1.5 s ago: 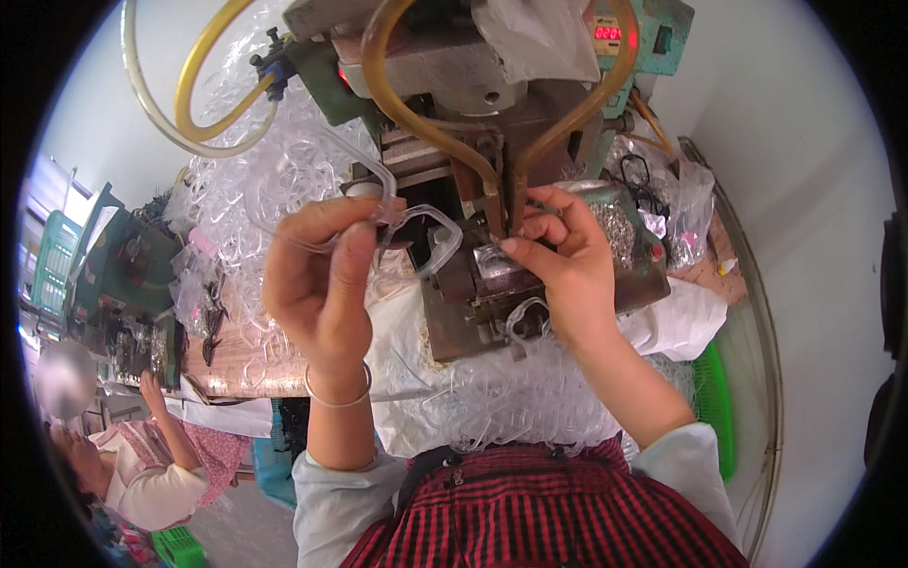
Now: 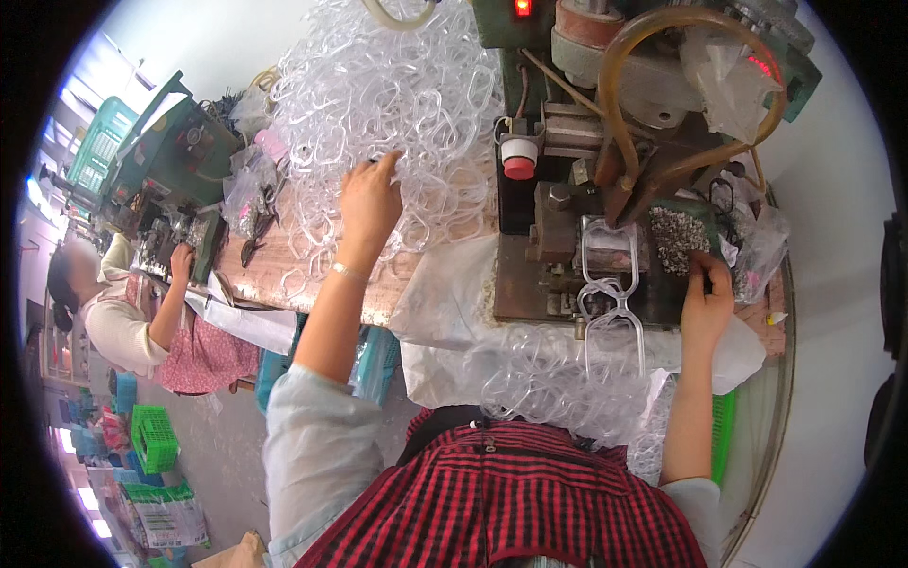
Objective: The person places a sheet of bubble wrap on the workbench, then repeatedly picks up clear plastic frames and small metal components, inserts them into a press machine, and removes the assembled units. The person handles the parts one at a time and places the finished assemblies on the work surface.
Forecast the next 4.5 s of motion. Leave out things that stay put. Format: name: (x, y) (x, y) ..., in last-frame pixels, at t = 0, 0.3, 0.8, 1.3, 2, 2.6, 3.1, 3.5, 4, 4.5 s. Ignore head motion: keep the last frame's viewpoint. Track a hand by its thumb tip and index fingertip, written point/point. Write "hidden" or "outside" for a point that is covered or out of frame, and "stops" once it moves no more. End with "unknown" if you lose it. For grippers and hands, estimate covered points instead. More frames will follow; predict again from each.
clear plastic eyeglass frame: hidden (343, 173) (456, 389) (508, 284) (610, 302) (610, 299) (610, 299) (610, 299) hidden hidden
clear plastic eyeglass frame: hidden hidden hidden hidden hidden hidden (359, 144) (368, 143) (436, 338) hidden
left hand: (391, 179)/(396, 151) (361, 172)/(356, 154) (479, 345)/(493, 341) (543, 265)/(561, 246) (588, 323)/(623, 311) (419, 141)/(427, 132) (368, 121)/(382, 126) (379, 132)/(382, 115) (452, 293)/(442, 289) (492, 303)/(504, 287)
right hand: (699, 271)/(700, 260) (712, 311)/(714, 302) (625, 231)/(647, 196) (633, 266)/(657, 204) (683, 290)/(690, 284) (693, 263)/(693, 250) (673, 251)/(673, 238) (625, 227)/(651, 188) (674, 276)/(682, 246) (685, 307)/(694, 291)

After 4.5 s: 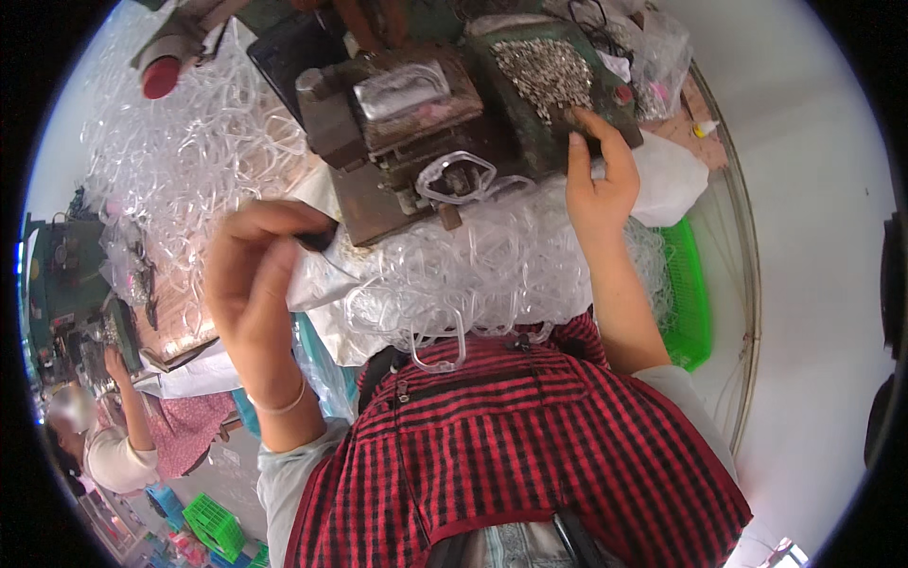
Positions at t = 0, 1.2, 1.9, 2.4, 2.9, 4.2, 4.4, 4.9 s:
clear plastic eyeglass frame: hidden (475, 118) (474, 123) (454, 163) (465, 300) (129, 174) (143, 167) (164, 140)
left hand: (294, 250)/(295, 225) (412, 208)/(404, 206) (404, 224)/(410, 213) (376, 216)/(363, 180) (379, 204)/(477, 243) (87, 226)/(91, 147) (93, 157)/(102, 118) (117, 139)/(126, 105)
right hand: (578, 138)/(579, 115) (553, 115)/(551, 100) (576, 118)/(579, 108) (574, 108)/(581, 105) (586, 108)/(588, 98) (400, 79)/(422, 22) (408, 78)/(423, 23) (399, 74)/(417, 16)

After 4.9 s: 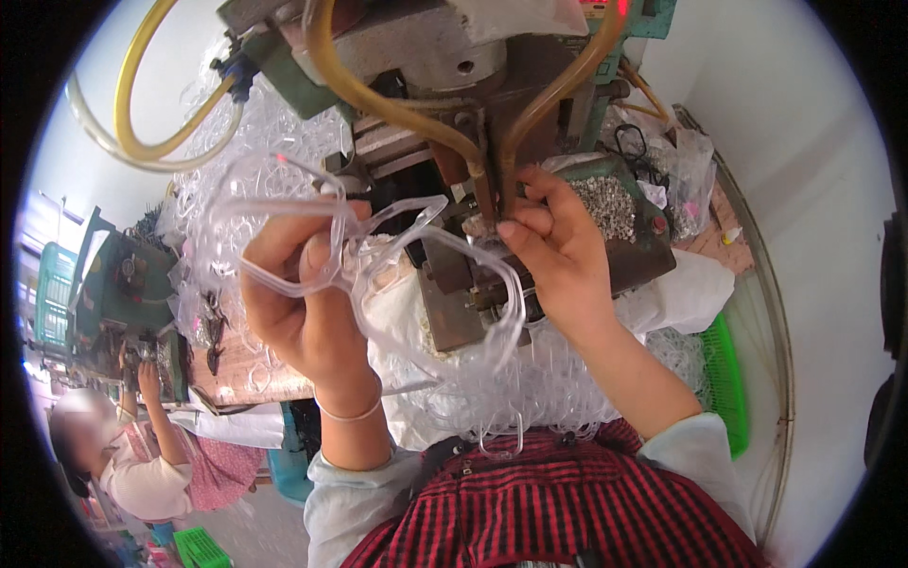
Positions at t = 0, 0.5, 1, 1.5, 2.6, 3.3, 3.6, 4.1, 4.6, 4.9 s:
clear plastic eyeglass frame: (355, 263) (503, 349) (530, 302) (527, 303) (527, 303) (527, 303) hidden hidden hidden hidden
clear plastic eyeglass frame: hidden hidden hidden hidden (274, 342) (387, 352) (540, 507) (531, 308) stops
pile of clear eyeglass frames: (525, 390) (525, 390) (525, 390) (525, 390) (525, 390) (525, 390) (525, 390) (525, 390) (525, 390) (560, 404)
left hand: (308, 245)/(305, 213) (499, 391)/(510, 354) (518, 333)/(544, 316) (429, 555)/outside (251, 335)/(256, 328) (351, 348)/(392, 331) (535, 497)/(559, 483) (513, 340)/(547, 317) (470, 353)/(470, 324) (509, 431)/(480, 384)
right hand: (504, 230)/(514, 179) (577, 235)/(576, 184) (627, 240)/(629, 221) (614, 208)/(614, 193) (522, 227)/(538, 181) (628, 240)/(620, 225) (611, 262)/(621, 257) (642, 192)/(647, 183) (608, 242)/(616, 237) (618, 227)/(619, 217)

